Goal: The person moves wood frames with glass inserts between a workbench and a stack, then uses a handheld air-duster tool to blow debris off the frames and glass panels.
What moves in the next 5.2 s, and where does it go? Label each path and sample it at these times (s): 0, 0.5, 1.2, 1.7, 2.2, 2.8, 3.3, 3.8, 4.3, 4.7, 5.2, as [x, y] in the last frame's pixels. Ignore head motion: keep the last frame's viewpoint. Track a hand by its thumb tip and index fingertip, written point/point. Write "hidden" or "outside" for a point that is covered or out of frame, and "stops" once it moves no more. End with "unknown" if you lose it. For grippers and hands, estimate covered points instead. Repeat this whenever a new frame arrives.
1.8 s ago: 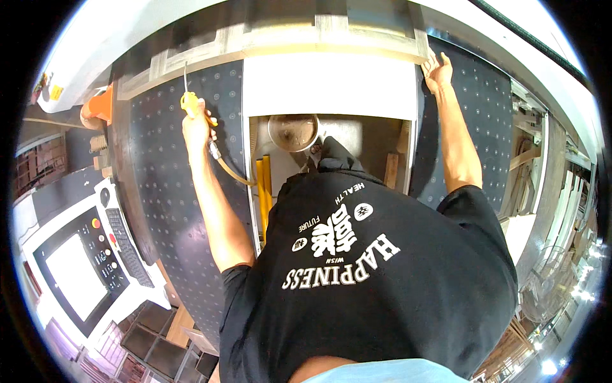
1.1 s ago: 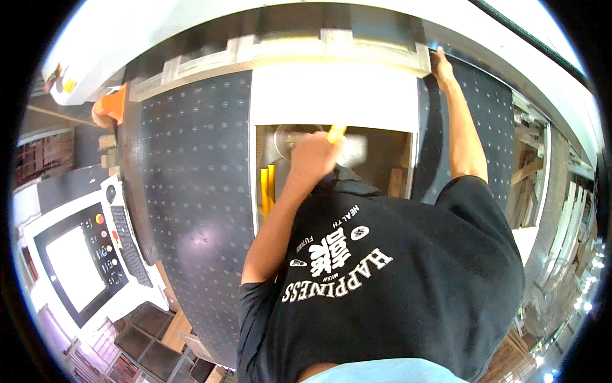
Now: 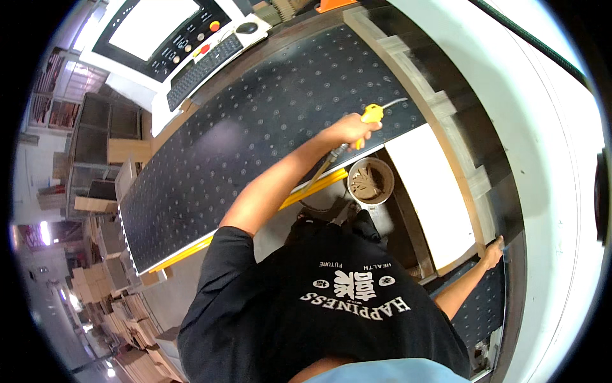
yellow air-duster gun with hose: [371, 116] [414, 185] [224, 231] [194, 262] [250, 262] [205, 232] [96, 233] [95, 229] [140, 211] [218, 251] [248, 236]
left hand: [382, 127]/[367, 137] [411, 194]/[396, 195] [228, 233]/[231, 241] [199, 260]/[203, 266] [255, 262]/[249, 271] [209, 229]/[224, 233] [81, 247]/[95, 231] [83, 241]/[97, 224] [144, 216]/[157, 215] [222, 254]/[212, 257] [254, 239]/[251, 242]
right hand: [502, 234]/[496, 251] [504, 231]/[501, 245] [479, 222]/[486, 230] [313, 141]/[318, 129] [295, 148]/[301, 133] [265, 231]/[255, 221] [257, 228]/[250, 212] [322, 172]/[330, 170] [308, 224]/[312, 219] [341, 212]/[347, 212] [358, 214]/[359, 212]

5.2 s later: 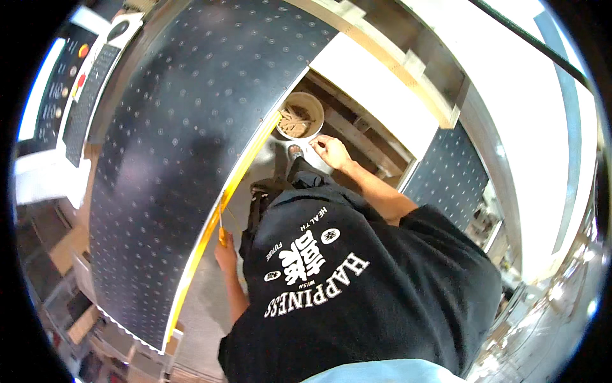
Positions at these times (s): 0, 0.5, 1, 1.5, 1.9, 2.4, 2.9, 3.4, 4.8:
yellow air-duster gun with hose: [223, 236] [226, 231] [188, 228] [184, 230] [183, 224] [175, 195] [175, 54] [201, 114] [303, 11]
left hand: [230, 234]/[228, 239] [230, 229]/[227, 236] [194, 221]/[200, 224] [192, 220]/[198, 223] [192, 217]/[198, 223] [184, 189]/[187, 197] [181, 66]/[174, 75] [212, 117]/[201, 130] [301, 23]/[299, 24]
right hand: [315, 145]/[314, 144] [385, 105]/[400, 101] [379, 109]/[398, 102] [379, 110]/[399, 103] unknown

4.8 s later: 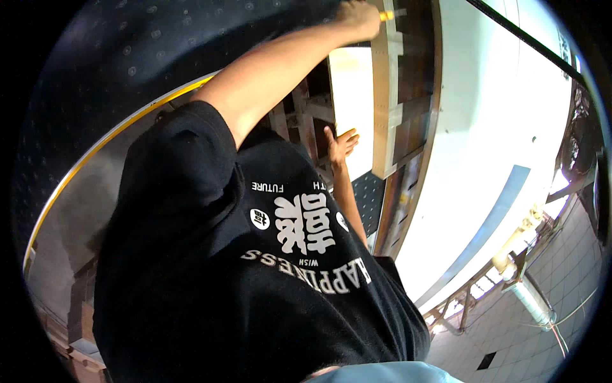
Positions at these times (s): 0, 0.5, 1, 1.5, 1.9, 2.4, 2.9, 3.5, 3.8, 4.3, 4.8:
yellow air-duster gun with hose: [383, 16] outside outside [359, 71] [299, 67] [118, 163] [103, 145] hidden hidden hidden hidden
bundle of wood frames with glass: [404, 142] [404, 142] [404, 142] [404, 142] [404, 142] [404, 142] [404, 142] [404, 142] [404, 142] [403, 153] [405, 156]
left hand: [371, 21]/[365, 19] outside outside [350, 70]/[340, 64] [292, 68]/[289, 57] [125, 145]/[125, 145] [119, 140]/[111, 139] [142, 123]/[138, 129] [251, 76]/[244, 72] [360, 131]/[366, 116] [376, 135]/[369, 118]
right hand: [325, 129]/[357, 132] [328, 129]/[356, 131] [325, 128]/[353, 129] [333, 135]/[344, 132] [332, 120]/[329, 117] [271, 115]/[270, 109] [268, 119]/[267, 113] [363, 161]/[376, 180] [363, 166]/[376, 181] [367, 170]/[374, 180] [378, 177]/[371, 176]

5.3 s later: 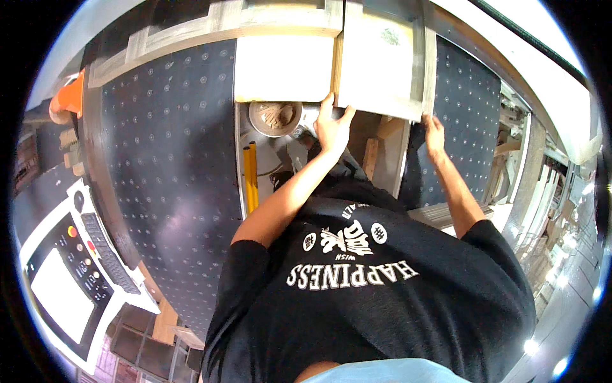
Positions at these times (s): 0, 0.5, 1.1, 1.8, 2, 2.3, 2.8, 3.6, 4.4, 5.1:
bundle of wood frames with glass: [385, 57] [375, 71] [323, 125] [233, 279] [233, 314] [248, 344] [260, 345] [238, 344] [226, 352] [224, 352]
left hand: [351, 107]/[330, 95] [346, 132]/[332, 124] [263, 175]/[260, 161] [243, 298]/[239, 281] [267, 323]/[265, 309] [296, 336]/[293, 324] [303, 339]/[300, 331] [276, 342]/[275, 334] [242, 343]/[244, 344] [244, 45]/[233, 41]
right hand: [423, 115]/[423, 116] [411, 125]/[396, 123] [388, 123]/[374, 116] [274, 219]/[268, 200] [228, 260]/[228, 250] [222, 310]/[223, 302] [235, 326]/[223, 318] [220, 271]/[221, 269] [327, 38]/[358, 22] [331, 32]/[339, 18]

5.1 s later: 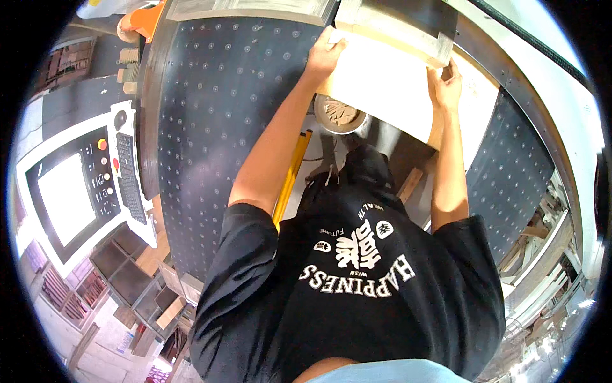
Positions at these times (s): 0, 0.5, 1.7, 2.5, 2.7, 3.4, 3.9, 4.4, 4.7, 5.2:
bundle of wood frames with glass: [397, 24] [398, 29] [352, 100] [267, 198] [262, 222] [221, 320] [218, 313] [223, 301] [224, 300] [227, 298]
left hand: [346, 39]/[336, 30] [353, 33]/[346, 41] [312, 159]/[308, 145] [250, 260]/[248, 242] [262, 292]/[259, 274] [251, 350]/[251, 340] [244, 344]/[245, 335] [238, 343]/[244, 337] [208, 321]/[218, 307] [220, 328]/[226, 315]
right hand: [432, 64]/[444, 53] [441, 70]/[441, 69] [371, 161]/[363, 157] [348, 157]/[339, 144] [320, 174]/[314, 162] [197, 305]/[200, 298] [197, 298]/[197, 277] [196, 295]/[202, 272] [196, 296]/[202, 272] [185, 290]/[189, 273]

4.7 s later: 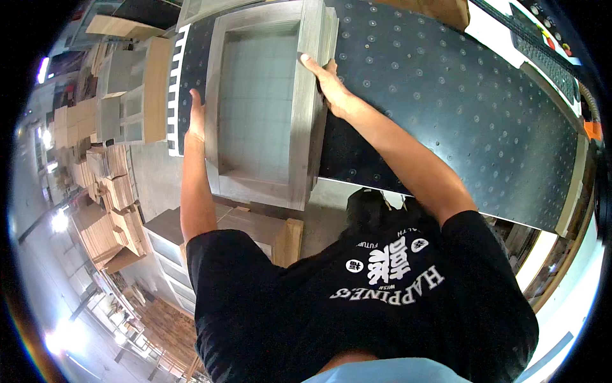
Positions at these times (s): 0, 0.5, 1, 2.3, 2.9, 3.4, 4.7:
bundle of wood frames with glass: [258, 103] [261, 106] [273, 107] [245, 102] [237, 97] [237, 97] hidden
bundle of wood frames with glass: [567, 201] [567, 201] [567, 201] [567, 201] [567, 201] [567, 201] [556, 212]
left hand: [197, 87]/[228, 93] [186, 116]/[211, 113] [257, 215]/[277, 183] [233, 181]/[241, 174] [371, 125]/[360, 106] [515, 194]/[518, 180] [548, 170]/[542, 165]
right hand: [308, 58]/[333, 61] [310, 31]/[320, 34] unknown

